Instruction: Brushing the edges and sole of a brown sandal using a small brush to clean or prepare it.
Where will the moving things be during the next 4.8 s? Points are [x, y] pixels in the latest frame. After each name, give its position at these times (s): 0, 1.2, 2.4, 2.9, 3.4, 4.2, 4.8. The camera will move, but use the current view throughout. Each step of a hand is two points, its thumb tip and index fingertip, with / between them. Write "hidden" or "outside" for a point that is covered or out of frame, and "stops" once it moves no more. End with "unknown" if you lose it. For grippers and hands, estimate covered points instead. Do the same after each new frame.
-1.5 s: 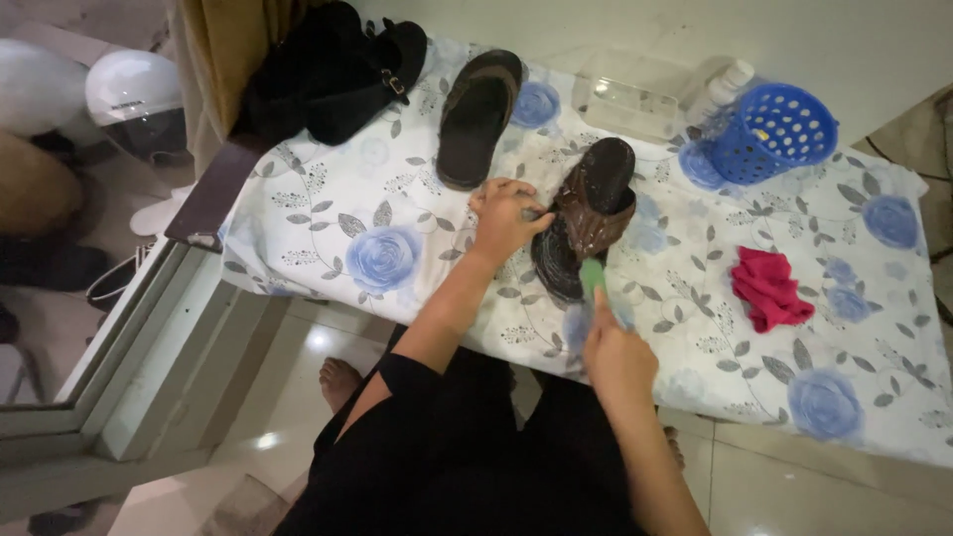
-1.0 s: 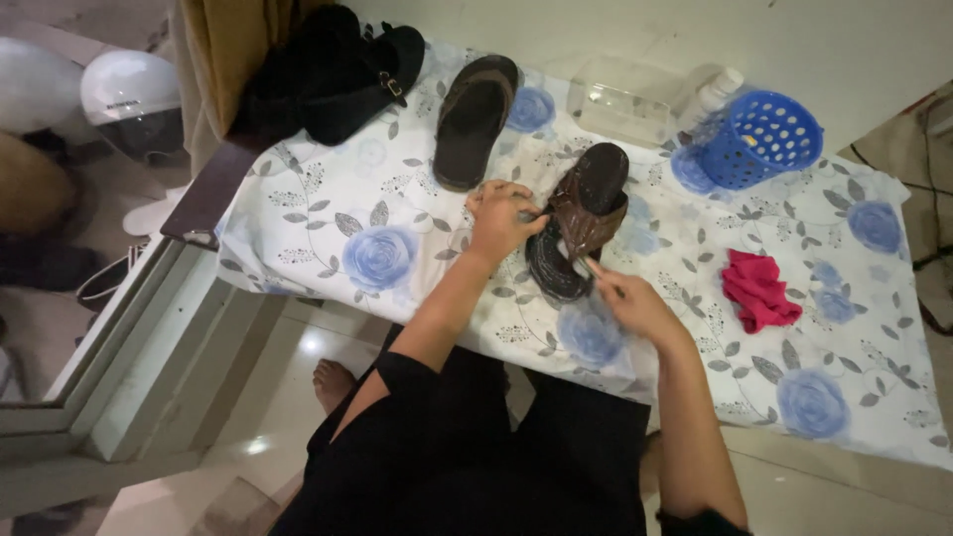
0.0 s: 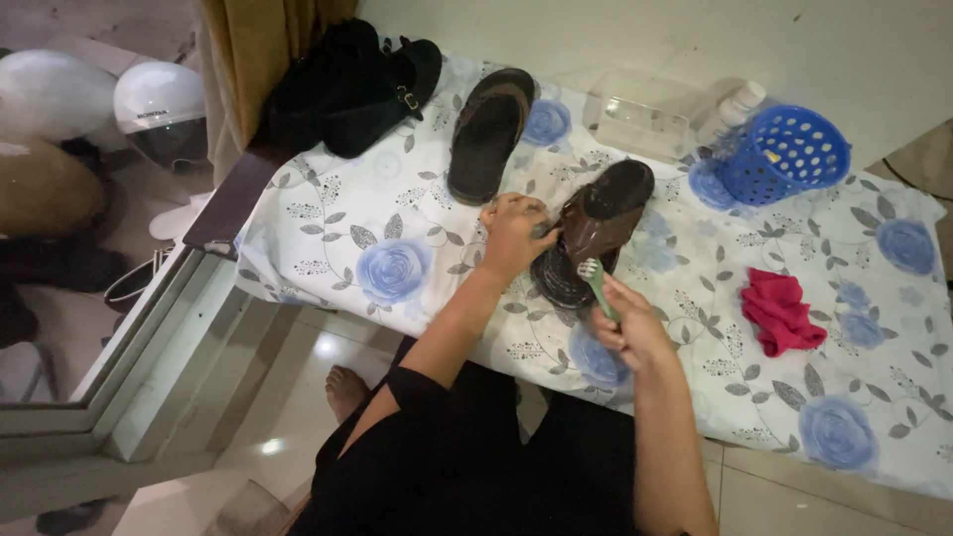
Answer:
brown thong sandal: [593, 234] [590, 231] [583, 229] [581, 230] [579, 231] [568, 247] [567, 243]
small green brush: [597, 284] [643, 264] [641, 270] [645, 265] [632, 278] [639, 253] [639, 247]
left hand: [557, 230]/[548, 226] [597, 265]/[590, 241] [604, 260]/[594, 229] [603, 260]/[591, 230] [608, 261]/[590, 232] [594, 248]/[582, 227] [558, 223]/[552, 217]
right hand: [609, 291]/[598, 271] [622, 304]/[637, 275] [635, 297]/[645, 273] [631, 296]/[648, 269] [610, 317]/[630, 287] [626, 287]/[639, 259] [628, 278]/[645, 253]

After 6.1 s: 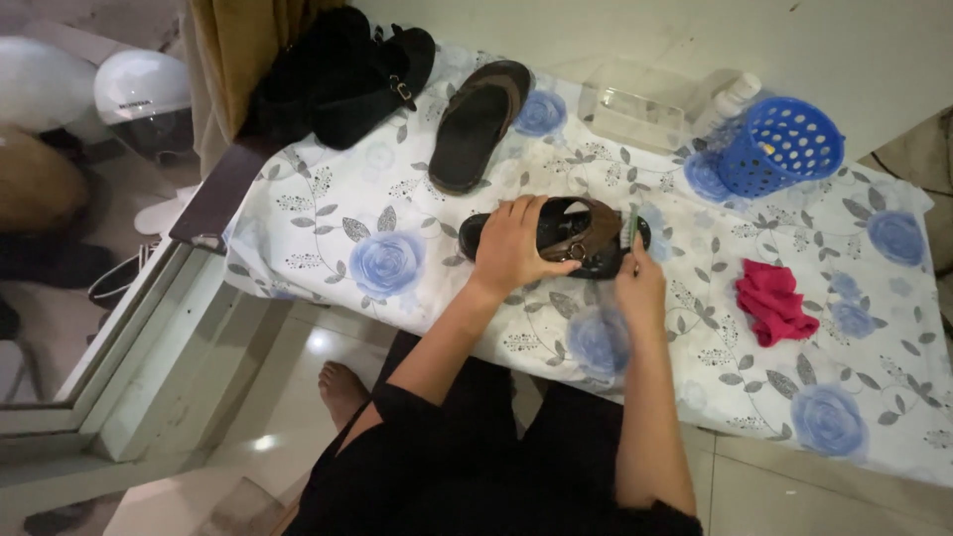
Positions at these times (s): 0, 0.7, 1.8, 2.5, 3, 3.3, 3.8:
brown thong sandal: [557, 238] [558, 237] [559, 238] [564, 237] [581, 246] stops
small green brush: [631, 232] [629, 247] [649, 229] [616, 262] [557, 284] [571, 260] [526, 278]
left hand: [575, 268]/[544, 198] [577, 267]/[546, 199] [577, 265]/[547, 200] [521, 282]/[502, 206] [553, 324]/[509, 240] [544, 320]/[511, 265] [525, 315]/[510, 265]
right hand: [627, 258]/[635, 235] [609, 285]/[629, 255] [623, 272]/[633, 252] [605, 290]/[609, 302] [561, 334]/[559, 314] [570, 298]/[566, 297] [528, 324]/[526, 289]

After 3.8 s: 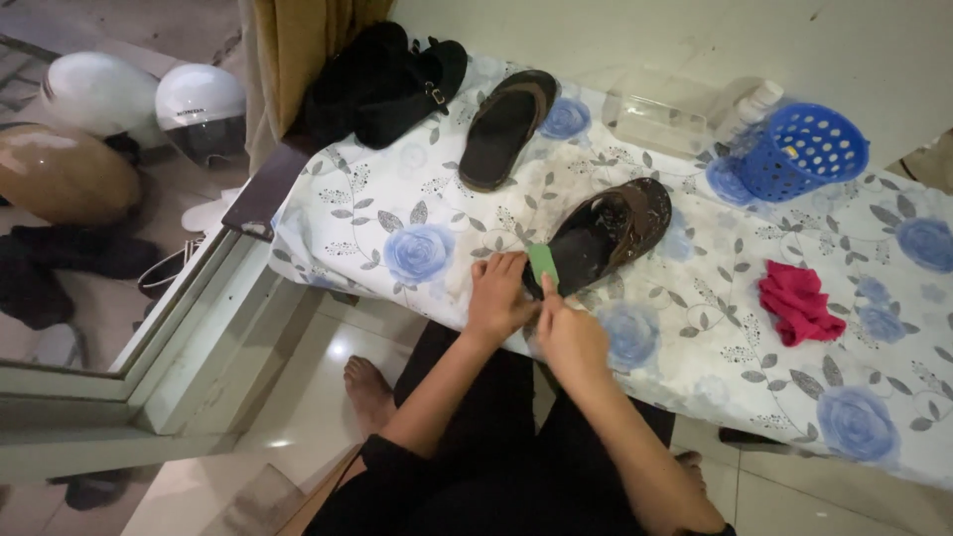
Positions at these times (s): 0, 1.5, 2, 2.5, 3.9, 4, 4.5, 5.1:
brown thong sandal: [597, 240] [592, 245] [592, 244] [595, 242] [617, 266] stops
small green brush: [543, 268] [553, 294] [583, 268] [539, 276] [606, 254] [599, 293] [604, 258] [609, 287]
left hand: [542, 307]/[529, 258] [545, 312]/[525, 261] [550, 311]/[525, 258] [540, 312]/[524, 260] [585, 352]/[567, 301] [579, 345]/[571, 294] [582, 352]/[581, 295] [572, 355]/[580, 300]
right hand: [545, 311]/[543, 279] [547, 345]/[549, 315] [578, 304]/[584, 278] [542, 320]/[542, 287] [595, 292]/[604, 262] [592, 339]/[599, 302] [591, 293]/[594, 265] [596, 333]/[607, 294]

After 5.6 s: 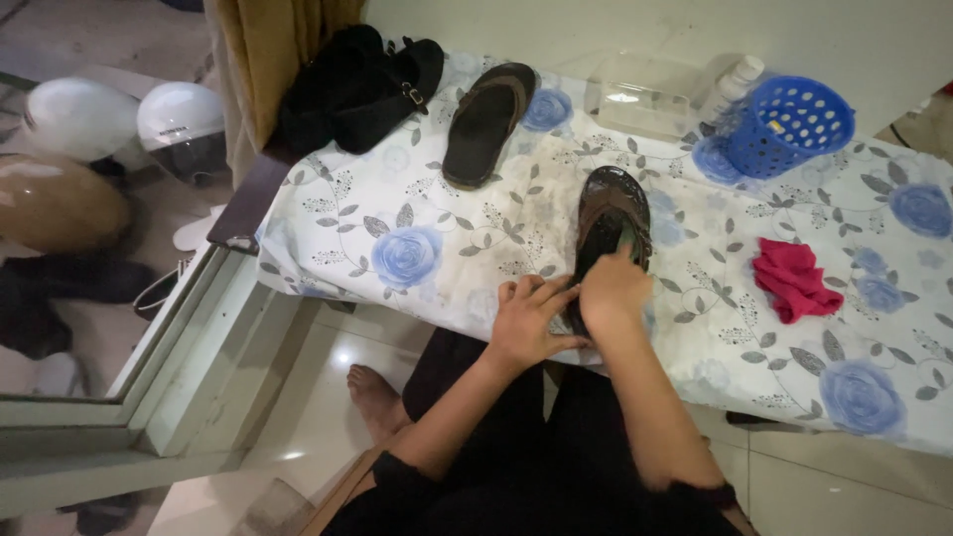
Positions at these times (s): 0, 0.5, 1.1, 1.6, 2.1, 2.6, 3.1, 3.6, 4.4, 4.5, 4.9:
brown thong sandal: [608, 250] [608, 252] [605, 249] [606, 244] [606, 249] [603, 244] [607, 233] stops
small green brush: [625, 246] [627, 244] [583, 246] [580, 235] [593, 239] [687, 139] [669, 90] [673, 93] [607, 243] [587, 234] [577, 246]
left hand: [587, 345]/[579, 290] [588, 345]/[580, 288] [584, 344]/[572, 277] [586, 340]/[572, 276] [586, 322]/[572, 279] [576, 233]/[567, 245] [580, 217]/[575, 213] [581, 211]/[574, 218] [577, 211]/[576, 216] stops
right hand: [604, 274]/[611, 269] [616, 281]/[626, 263] [592, 264]/[588, 240] [588, 252]/[584, 231] [608, 254]/[597, 233] [693, 158]/[683, 156] [688, 97]/[686, 113] [685, 111]/[678, 108] [610, 283]/[611, 256] [591, 270]/[596, 245] [567, 297]/[583, 262]

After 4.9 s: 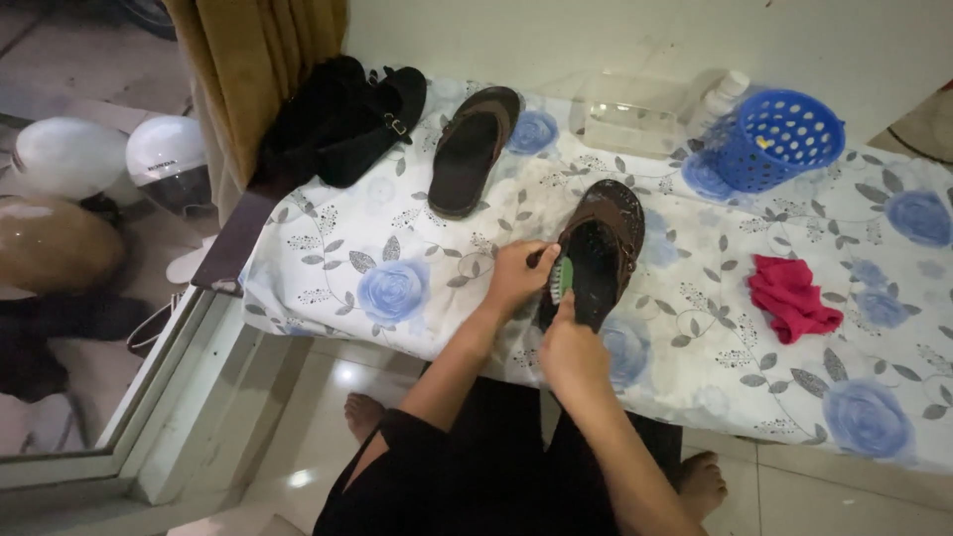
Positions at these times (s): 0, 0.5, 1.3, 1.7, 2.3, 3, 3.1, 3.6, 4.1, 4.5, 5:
small green brush: [563, 281] [565, 271] [569, 274] [574, 245] [570, 276] [568, 260] [577, 244] [577, 244] [575, 247] [571, 239] [577, 239]
left hand: [557, 248]/[558, 253] [553, 244]/[554, 248] [555, 245]/[555, 251] [555, 245]/[557, 247] [554, 245]/[557, 246] [556, 251]/[558, 236] [552, 251]/[557, 235] [550, 250]/[559, 230] stops
right hand: [555, 337]/[570, 297] [552, 326]/[570, 289] [572, 313]/[578, 286] [577, 258]/[580, 242] [568, 330]/[574, 287] [568, 295]/[568, 271] [576, 262]/[576, 245] [583, 254]/[573, 242] [577, 260]/[559, 260] [573, 258]/[570, 241] [571, 271]/[581, 240]

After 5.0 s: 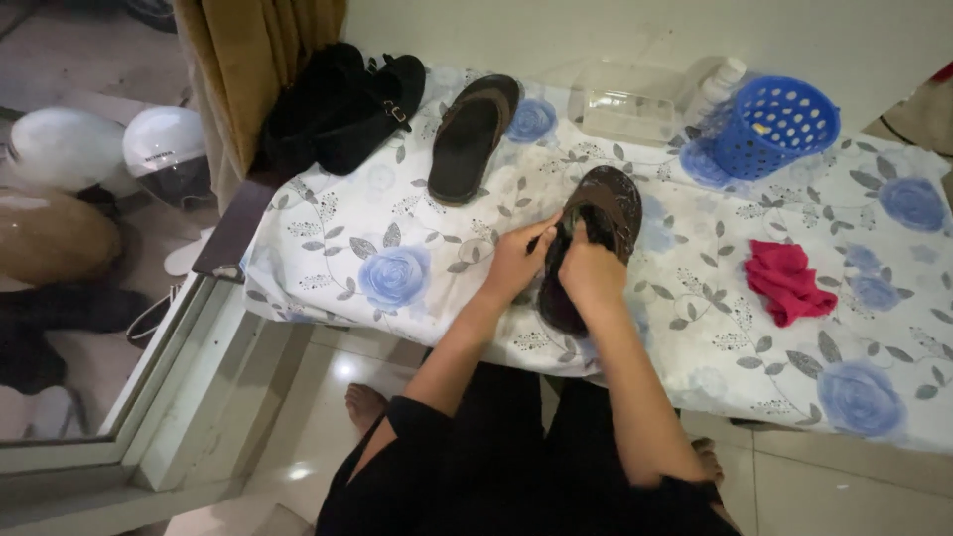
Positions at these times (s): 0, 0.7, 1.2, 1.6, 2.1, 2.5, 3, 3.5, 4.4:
brown thong sandal: [593, 249] [592, 245] [591, 249] [587, 248] [587, 246] [596, 231] [601, 229] stops
small green brush: [579, 223] [565, 272] [578, 246] [573, 239] [579, 233] [585, 214] stops
left hand: [552, 229]/[562, 211] [560, 229]/[565, 212] [560, 232]/[568, 211] [558, 237]/[565, 217] [564, 231]/[566, 222] [565, 234]/[569, 220] [597, 199]/[580, 173] [585, 195]/[581, 181] [581, 194]/[578, 182]
right hand: [573, 255]/[583, 224] [557, 330]/[571, 283] [585, 263]/[567, 247] [581, 257]/[571, 242] [588, 252]/[571, 238] [594, 225]/[581, 213] [600, 225]/[587, 210] [601, 237]/[589, 222] [595, 219]/[580, 206]

